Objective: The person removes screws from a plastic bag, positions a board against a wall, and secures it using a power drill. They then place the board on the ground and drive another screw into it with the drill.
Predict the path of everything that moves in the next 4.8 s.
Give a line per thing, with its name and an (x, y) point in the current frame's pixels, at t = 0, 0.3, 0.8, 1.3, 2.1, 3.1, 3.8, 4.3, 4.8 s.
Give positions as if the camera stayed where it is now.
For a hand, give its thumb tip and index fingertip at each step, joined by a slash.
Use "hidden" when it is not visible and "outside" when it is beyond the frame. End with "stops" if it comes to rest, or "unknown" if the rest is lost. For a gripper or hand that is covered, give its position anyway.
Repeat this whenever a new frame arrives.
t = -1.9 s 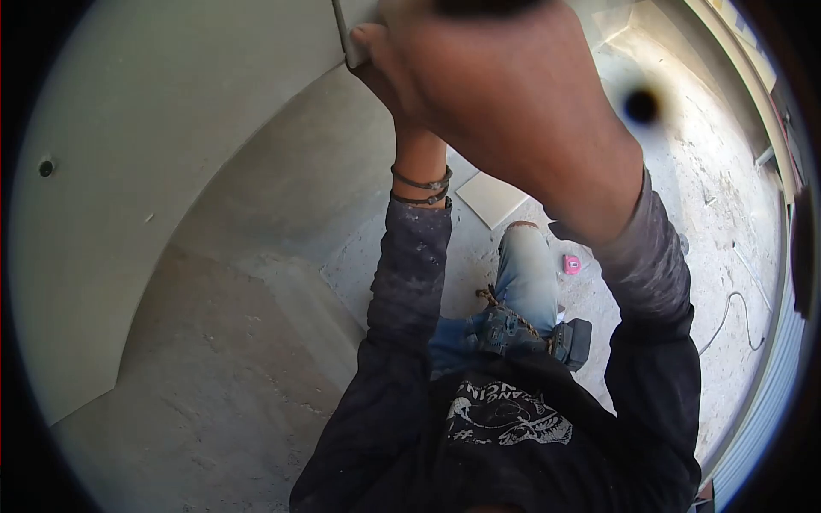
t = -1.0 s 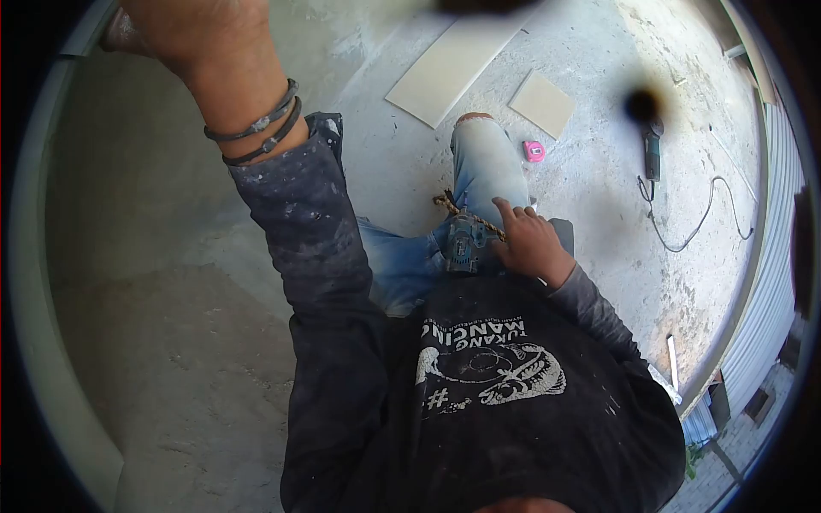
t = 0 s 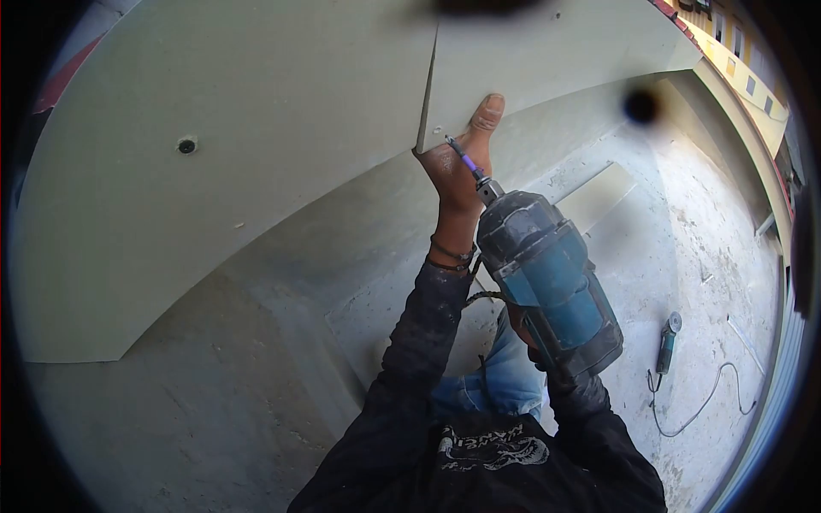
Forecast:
teal cordless drill: (545, 280) (539, 259) (483, 270) (573, 226) (479, 274) (573, 371) (562, 416) (570, 410) (570, 410)
left hand: (476, 115)/(473, 109) (461, 195)/(483, 192) (493, 212)/(506, 214) (470, 127)/(470, 121) (502, 119)/(483, 120) (515, 103)/(490, 89) (436, 75)/(436, 53) (404, 74)/(371, 33) (415, 72)/(371, 28)
right hand: (516, 287)/(513, 268) (500, 273)/(502, 252) (494, 248)/(506, 213) (529, 254)/(536, 228) (479, 273)/(500, 234) (553, 365)/(561, 344) (549, 427)/(570, 417) (624, 405)/(631, 400) (601, 395)/(599, 396)

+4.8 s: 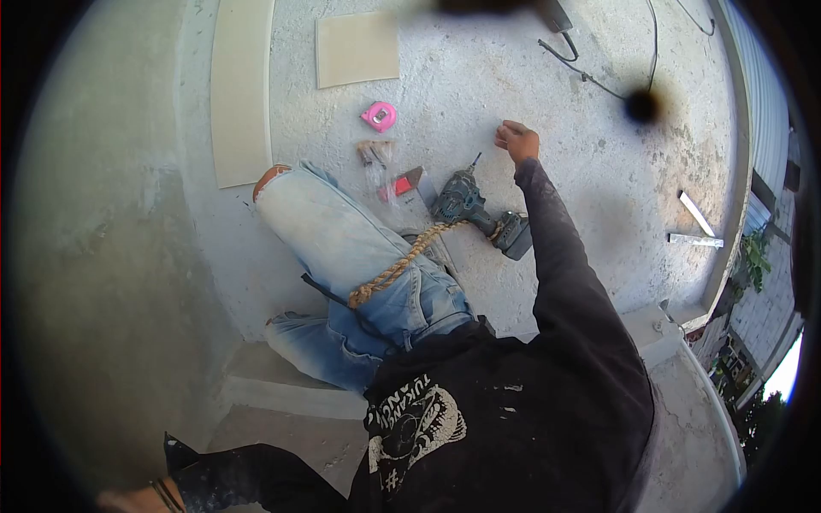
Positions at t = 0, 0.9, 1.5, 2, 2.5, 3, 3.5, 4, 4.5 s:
teal cordless drill: (475, 208) (475, 208) (475, 208) (475, 208) (462, 223) (436, 272) outside outside outside
black screw: hidden (481, 150) (482, 154) (475, 158) (466, 169) (417, 189) hidden hidden hidden
right hand: (501, 122)/(501, 120) (484, 140)/(480, 147) (486, 143)/(479, 147) (473, 151)/(471, 151) (479, 225)/(481, 192) (452, 245)/(469, 201) (209, 500)/(170, 494) outside outside

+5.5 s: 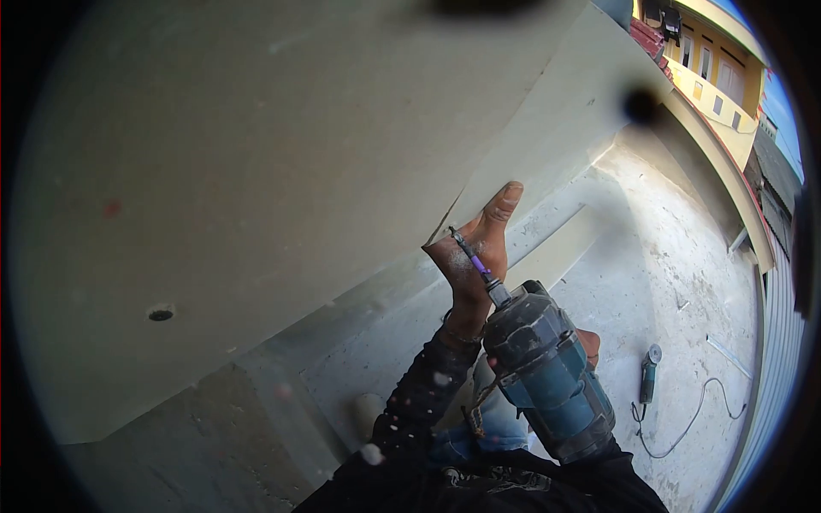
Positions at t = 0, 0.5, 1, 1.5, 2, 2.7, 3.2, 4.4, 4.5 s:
teal cordless drill: (545, 369) (536, 367) (537, 364) (520, 361) (525, 410) (503, 447) (505, 444) (504, 422) (497, 431)
short beige cement board: (218, 231) (218, 231) (218, 231) (218, 231) (218, 231) (149, 219) (154, 208) (118, 271) (159, 235)
left hand: (505, 197)/(477, 184) (522, 183)/(495, 168) (526, 220)/(502, 204) (512, 255)/(491, 238) (446, 213)/(443, 196) (375, 285)/(330, 201) (328, 289)/(281, 172) (233, 327)/(212, 250) (234, 336)/(213, 251)
right hand: (499, 312)/(507, 277) (511, 348)/(520, 314) (512, 345)/(520, 306) (506, 346)/(512, 297) (518, 418)/(526, 391) (513, 444)/(511, 428) (511, 443)/(510, 428) (487, 445)/(484, 432) (485, 448)/(482, 436)

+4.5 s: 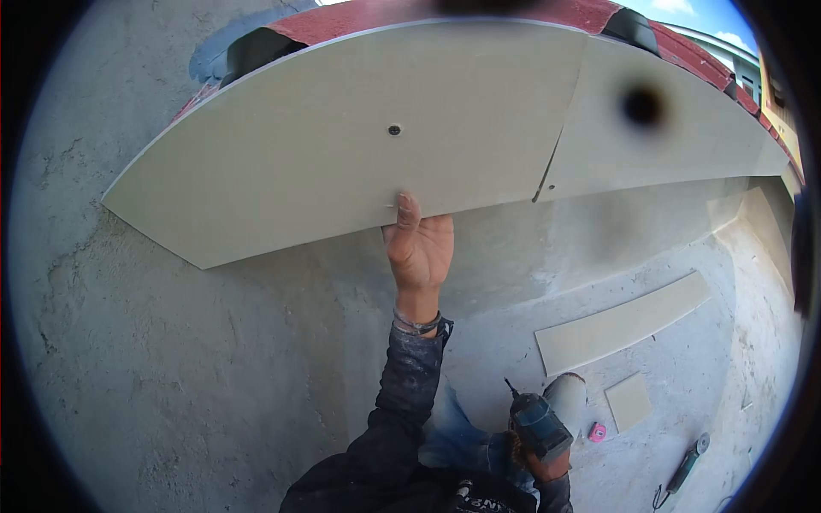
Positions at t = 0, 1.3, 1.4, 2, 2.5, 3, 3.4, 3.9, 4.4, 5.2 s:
teal cordless drill: (539, 426) (525, 426) (523, 428) (520, 433) (518, 430) (554, 407) (577, 311) (550, 291) (510, 298) (483, 299)
short beige cement board: (353, 141) (351, 125) (348, 128) (353, 127) (356, 119) (351, 138) (350, 138) (339, 142) (340, 139) (345, 136)
left hand: (400, 194)/(402, 151) (408, 199)/(408, 152) (410, 194)/(409, 153) (409, 190)/(409, 146) (403, 195)/(409, 149) (378, 191)/(380, 154) (385, 190)/(385, 153) (394, 191)/(383, 154) (404, 192)/(393, 157) (408, 190)/(398, 158)
right hand: (521, 440)/(524, 427) (521, 438)/(533, 421) (518, 440)/(531, 422) (515, 441)/(530, 423) (513, 441)/(529, 422) (517, 418)/(526, 402) (482, 325)/(495, 297) (461, 304)/(468, 268) (470, 306)/(483, 267) (445, 327)/(470, 298)

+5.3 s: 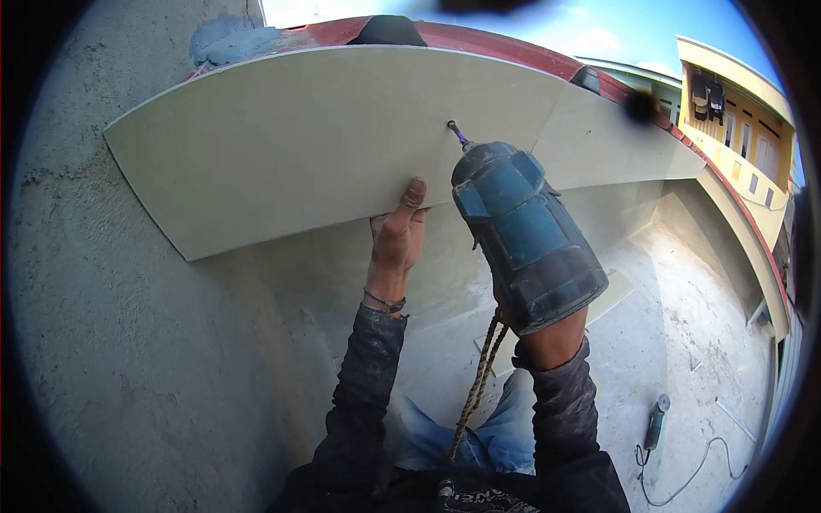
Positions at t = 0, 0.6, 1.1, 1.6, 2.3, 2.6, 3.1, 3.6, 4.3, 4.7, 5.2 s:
teal cordless drill: (523, 235) (522, 235) (528, 231) (520, 236) (542, 232) (538, 233) (528, 237) (548, 223) (561, 211) (579, 180) (576, 179)
short beige cement board: (340, 141) (342, 141) (345, 139) (338, 139) (336, 138) (336, 136) (337, 135) (336, 136) (322, 150) (318, 171) (315, 187)
right hand: (494, 266)/(509, 238) (496, 259)/(512, 230) (489, 268)/(510, 224) (486, 261)/(504, 230) (506, 269)/(528, 241) (501, 263)/(518, 236) (498, 254)/(512, 233) (515, 268)/(532, 240) (537, 254)/(523, 233) (563, 255)/(535, 216) (549, 246)/(540, 219)

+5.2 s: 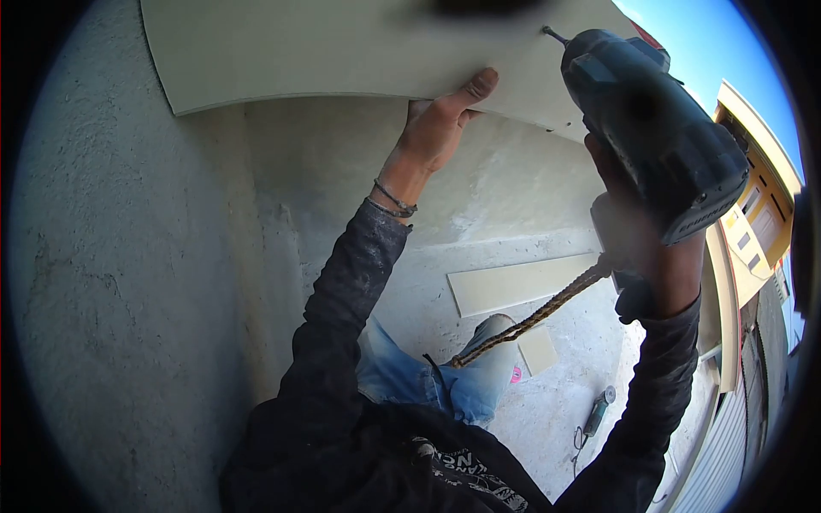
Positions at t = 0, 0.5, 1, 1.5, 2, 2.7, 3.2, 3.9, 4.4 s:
teal cordless drill: (652, 135) (653, 135) (654, 139) (648, 141) (635, 149) (624, 158) (622, 162) (594, 311) (537, 387)
short beige cement board: (366, 45) (356, 56) (355, 66) (356, 67) (363, 55) (363, 46) (367, 32) (380, 169) (455, 293)
left hand: (495, 70)/(494, 59) (495, 74)/(493, 62) (497, 77)/(493, 63) (496, 79)/(493, 58) (500, 82)/(490, 67) (501, 78)/(492, 69) (418, 51)/(448, 30) (435, 228)/(452, 166) (465, 337)/(468, 332)
right hand: (605, 188)/(607, 157) (597, 167)/(590, 123) (604, 165)/(601, 133) (589, 160)/(600, 125) (581, 167)/(592, 143) (576, 186)/(586, 165) (575, 197)/(584, 177) (551, 280)/(610, 237) (523, 391)/(541, 361)

